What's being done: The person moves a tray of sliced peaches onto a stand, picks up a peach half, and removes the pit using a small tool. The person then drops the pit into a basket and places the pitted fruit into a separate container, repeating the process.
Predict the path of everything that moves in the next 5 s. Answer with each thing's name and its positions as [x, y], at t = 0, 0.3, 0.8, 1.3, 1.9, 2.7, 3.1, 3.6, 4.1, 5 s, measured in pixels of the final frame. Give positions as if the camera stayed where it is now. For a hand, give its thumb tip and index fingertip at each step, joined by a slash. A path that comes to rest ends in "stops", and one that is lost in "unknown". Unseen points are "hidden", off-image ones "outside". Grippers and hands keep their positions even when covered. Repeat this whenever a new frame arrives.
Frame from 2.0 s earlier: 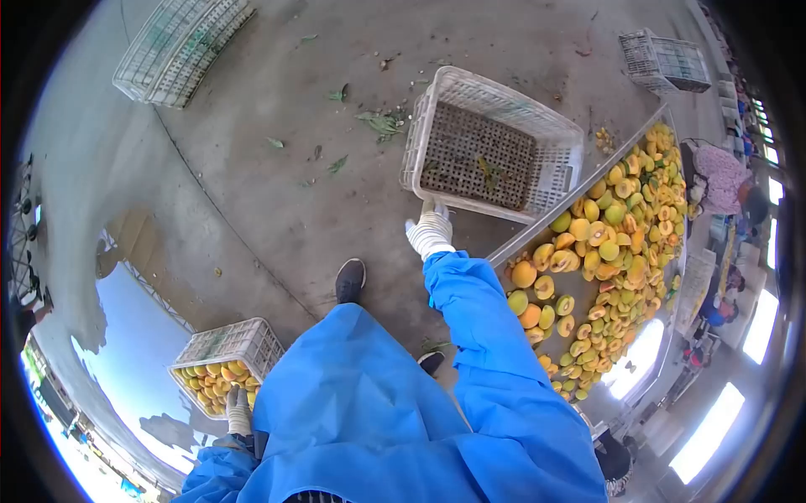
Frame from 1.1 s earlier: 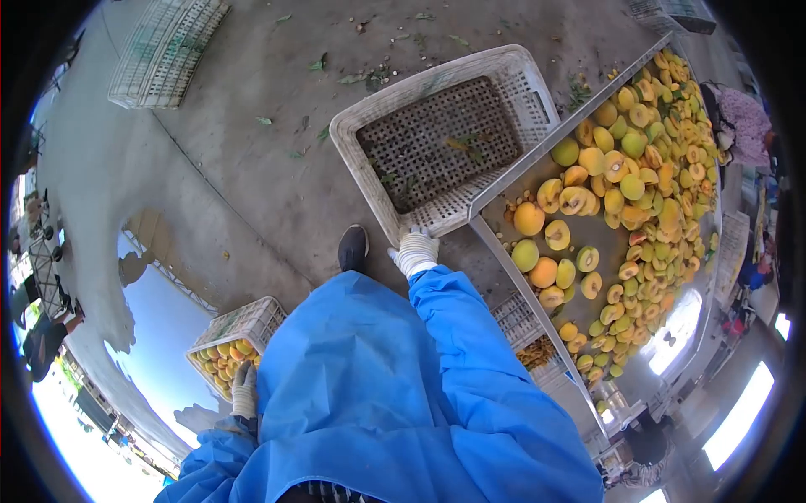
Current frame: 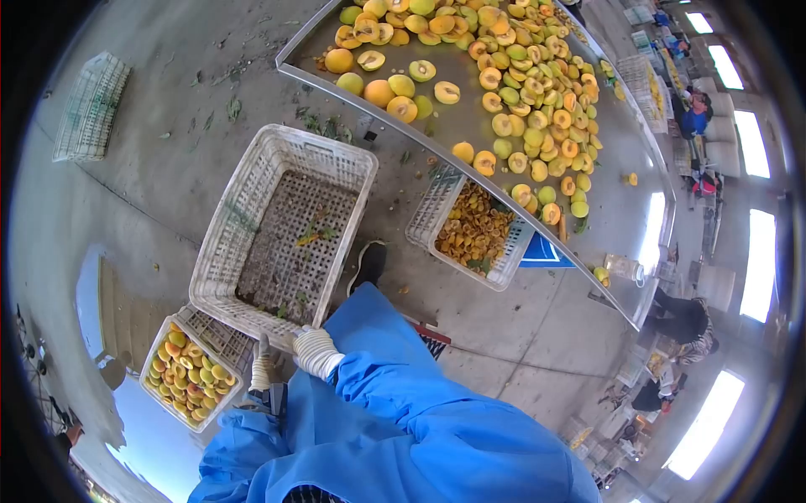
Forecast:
large white plastic crate: [290, 236] [295, 243] [290, 227] [348, 193] stops
heap of peach halves: [535, 107] [535, 107] [535, 107] [535, 107] [535, 107] [468, 132] [480, 182] [475, 179] [473, 160] [487, 104]
left hand: [264, 340]/[260, 339] [283, 330]/[277, 327] [256, 307]/[257, 313] [315, 193]/[306, 179] outside [504, 27]/[494, 26] [537, 81]/[534, 79] [532, 68]/[518, 60] outside [429, 31]/[427, 21]
right hand: [298, 358]/[296, 340] [296, 367]/[299, 352] [451, 292]/[454, 285] [552, 233]/[559, 228] [597, 189]/[586, 196] [559, 75]/[554, 76] [560, 107]/[548, 104] [529, 68]/[533, 63] [540, 78]/[536, 73] [547, 56]/[544, 54]

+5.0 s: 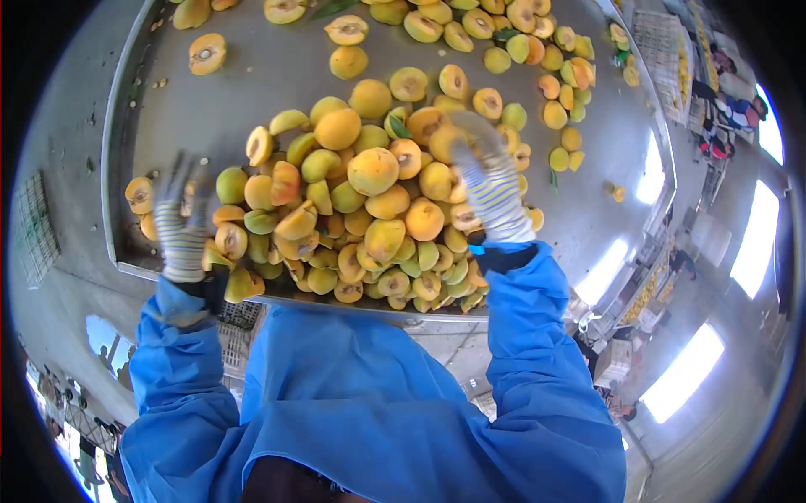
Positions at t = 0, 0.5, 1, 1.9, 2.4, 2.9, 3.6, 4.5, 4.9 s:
white basket of peach pits: [398, 315] [398, 315] [398, 315] [381, 302] [396, 305] [410, 350] stops
wooden-handled pitting tool: [491, 301] [491, 301] [491, 301] [489, 312] [486, 314] [500, 322] [478, 379] [433, 380] [429, 370]
heap of peach halves: [359, 201] [405, 218] [407, 256] stops
orange peach half: hidden [481, 273] [481, 273] [481, 273] [481, 273] [483, 274] [461, 310] [431, 352] [427, 331]
left hand: [203, 185]/[195, 157] [232, 198]/[218, 180] [403, 329]/[386, 317] [345, 328]/[330, 313] [375, 322]/[368, 315] [480, 328]/[497, 322] [462, 373]/[469, 354] [431, 406]/[438, 395] [431, 385]/[435, 375]
right hand: [456, 143]/[456, 121] [541, 237]/[533, 229] [519, 297]/[526, 279] [490, 310]/[494, 294] [490, 311]/[493, 301] [504, 319]/[512, 313] [475, 380]/[478, 370] [426, 386]/[433, 375] [421, 373]/[427, 363]

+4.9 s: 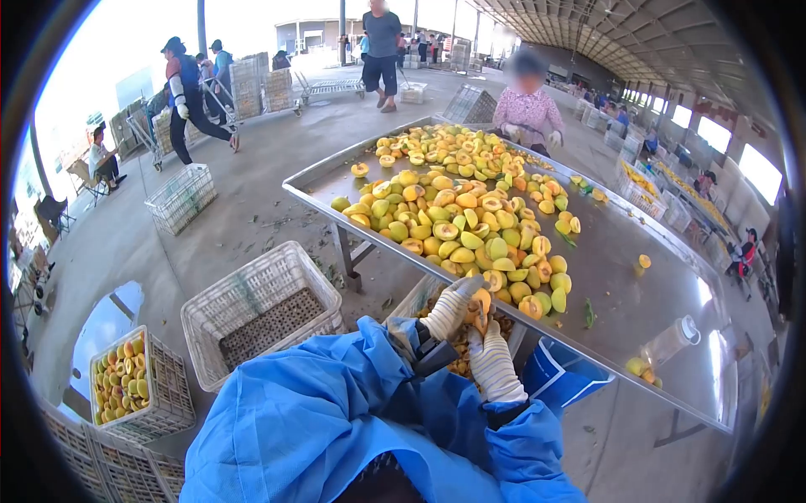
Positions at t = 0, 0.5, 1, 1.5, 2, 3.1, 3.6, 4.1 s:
wooden-handled pitting tool: [481, 319] [460, 307] [470, 304] [468, 309] [468, 306] [479, 315] [506, 303] [489, 301]
left hand: [479, 276]/[485, 281] [468, 270]/[479, 279] [473, 268]/[483, 283] [482, 276]/[486, 293] [473, 267]/[483, 289] [474, 304]/[477, 298] [451, 225]/[447, 216] [457, 236]/[443, 220]
right hand: [470, 329]/[479, 327] [453, 310]/[452, 312] [461, 315]/[467, 311] [465, 314]/[458, 326] [479, 307]/[460, 320] [477, 317]/[474, 322] [500, 311]/[500, 309] [482, 307]/[481, 307]

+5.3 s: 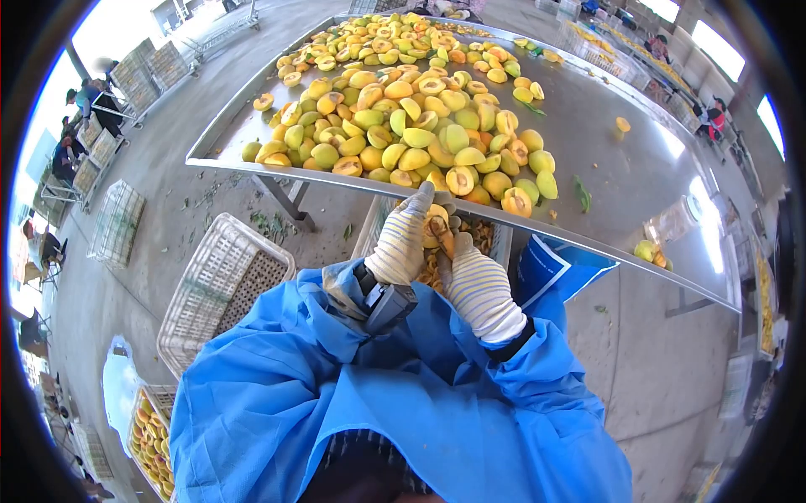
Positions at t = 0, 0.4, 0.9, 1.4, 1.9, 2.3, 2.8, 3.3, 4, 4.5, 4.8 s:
wooden-handled pitting tool: [443, 236] [443, 246] [452, 247] [473, 259] [457, 260] [466, 253] [457, 232] [454, 239] [448, 250] [438, 250] [436, 261]
yellow-green peach half: [436, 219] [440, 219] [448, 222] hidden hidden hidden [266, 265] stops
yellow peach half: hidden hidden hidden hidden hidden [376, 129] [432, 215] [446, 216] [446, 231] [441, 232] [437, 230]
left hand: [425, 186]/[441, 196] [435, 188]/[451, 201] [458, 188]/[468, 206] [391, 192]/[387, 189] [369, 143]/[357, 146] [384, 133]/[368, 123] [417, 179]/[443, 196] [426, 189]/[455, 207] [438, 193]/[455, 230] [433, 191]/[451, 222] [422, 186]/[449, 218]
right hand: [443, 257]/[457, 244] [432, 258]/[443, 248] [445, 252]/[447, 271] [470, 275]/[481, 262] [463, 280]/[462, 236] [463, 265]/[472, 245] [450, 245]/[461, 227] [442, 255]/[458, 247] [445, 256]/[444, 273] [439, 253]/[434, 273] [442, 246]/[429, 274]

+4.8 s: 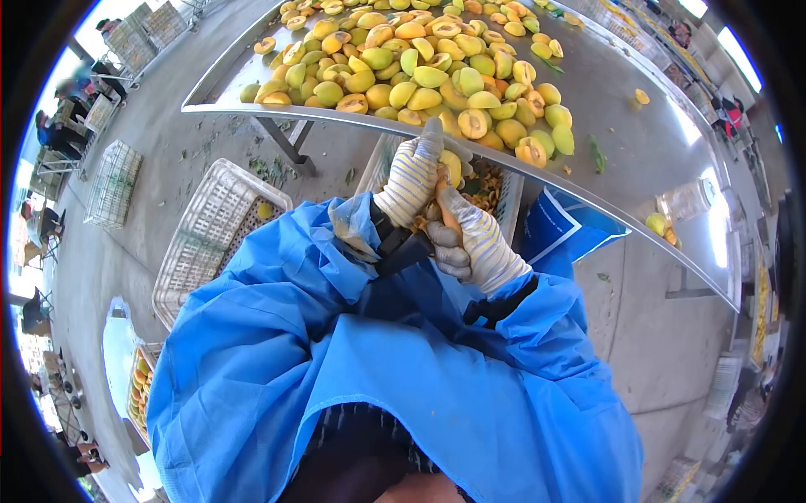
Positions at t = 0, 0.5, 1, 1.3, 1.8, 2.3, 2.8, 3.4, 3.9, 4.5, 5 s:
wooden-handled pitting tool: [446, 201] [454, 188] [455, 190] [457, 198] [484, 175] [477, 187] [465, 190] [482, 165] [469, 180] [462, 193] [490, 186]
yellow peach half: [448, 169] [453, 156] [455, 162] [458, 167] [432, 149] hidden hidden hidden hidden hidden hidden
orange peach half: hidden hidden hidden hidden hidden hidden [319, 69] [432, 119] [453, 148] [451, 159] [440, 132]
left hand: [435, 119]/[461, 157] [443, 110]/[470, 144] [452, 119]/[468, 154] [469, 136]/[469, 168] [428, 115]/[446, 130] [268, 148]/[260, 136] [361, 113]/[349, 92] [443, 109]/[450, 101] [455, 129]/[458, 124] [480, 142]/[486, 144] [439, 104]/[461, 115]
right hand: [453, 185]/[438, 215] [471, 173]/[451, 201] [465, 176]/[446, 204] [462, 182]/[449, 212] [480, 175]/[476, 190] [467, 198]/[473, 202] [452, 204]/[461, 202] [470, 182]/[480, 170] [458, 196]/[474, 187] [464, 198]/[458, 208] [493, 181]/[470, 200]

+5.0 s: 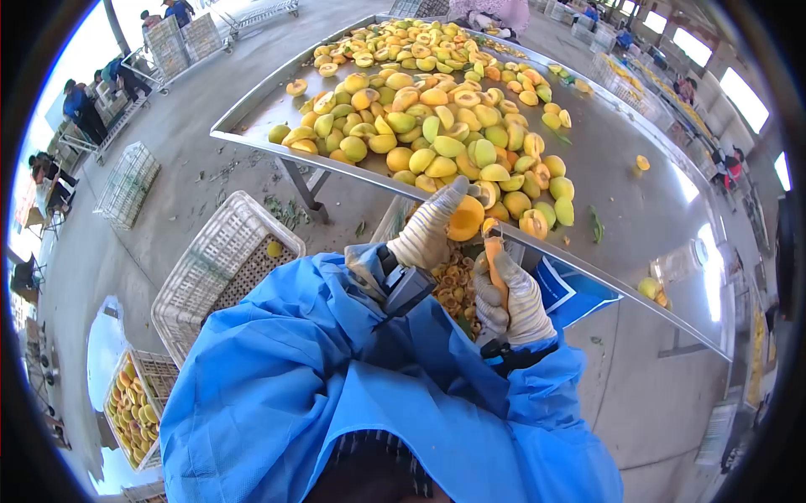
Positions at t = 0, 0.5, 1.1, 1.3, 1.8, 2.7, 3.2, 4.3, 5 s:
wooden-handled pitting tool: [495, 258] [484, 276] [480, 272] [485, 249] [471, 250] [471, 261] [465, 246] [497, 279] [514, 238]
orange peach half: [463, 219] hidden hidden hidden [277, 270] [277, 270] [277, 270] hidden hidden
yellow-orange peach half: hidden hidden [388, 116] [430, 180] [469, 229] [470, 227] [468, 220] hidden hidden
left hand: [458, 180]/[475, 190] [331, 172]/[319, 153] [394, 121]/[386, 104] [427, 156]/[438, 153] [458, 199]/[476, 209] [460, 193]/[480, 207] [452, 191]/[473, 203] [304, 218]/[299, 195] [458, 220]/[475, 191]
right hand: [498, 254]/[476, 269] [479, 289]/[492, 279] [472, 284]/[485, 270] [475, 265]/[483, 256] [467, 269]/[484, 253] [485, 254]/[463, 280] [455, 257]/[456, 248] [488, 289]/[503, 285] [515, 235]/[499, 236]

